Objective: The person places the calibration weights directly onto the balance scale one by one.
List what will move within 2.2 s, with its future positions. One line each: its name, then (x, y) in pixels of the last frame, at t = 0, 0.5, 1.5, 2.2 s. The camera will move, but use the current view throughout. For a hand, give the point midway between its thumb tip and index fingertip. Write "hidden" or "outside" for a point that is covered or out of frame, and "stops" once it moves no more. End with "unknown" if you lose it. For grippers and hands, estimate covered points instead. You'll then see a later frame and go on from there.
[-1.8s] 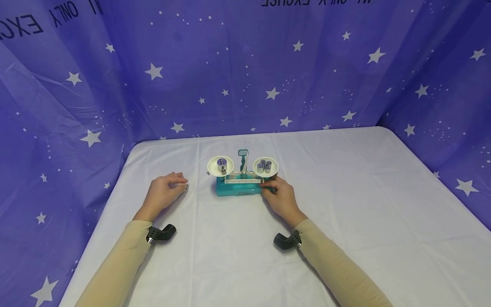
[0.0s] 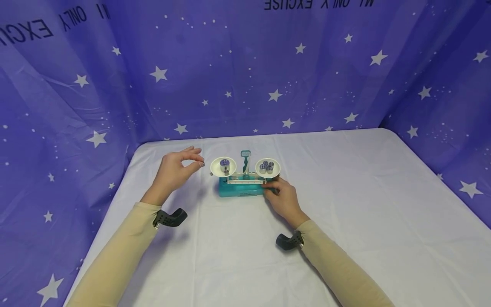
small metal calibration weight: (203, 165) (218, 166) (218, 168) (218, 171)
left hand: (200, 163) (216, 164) (214, 163) unknown

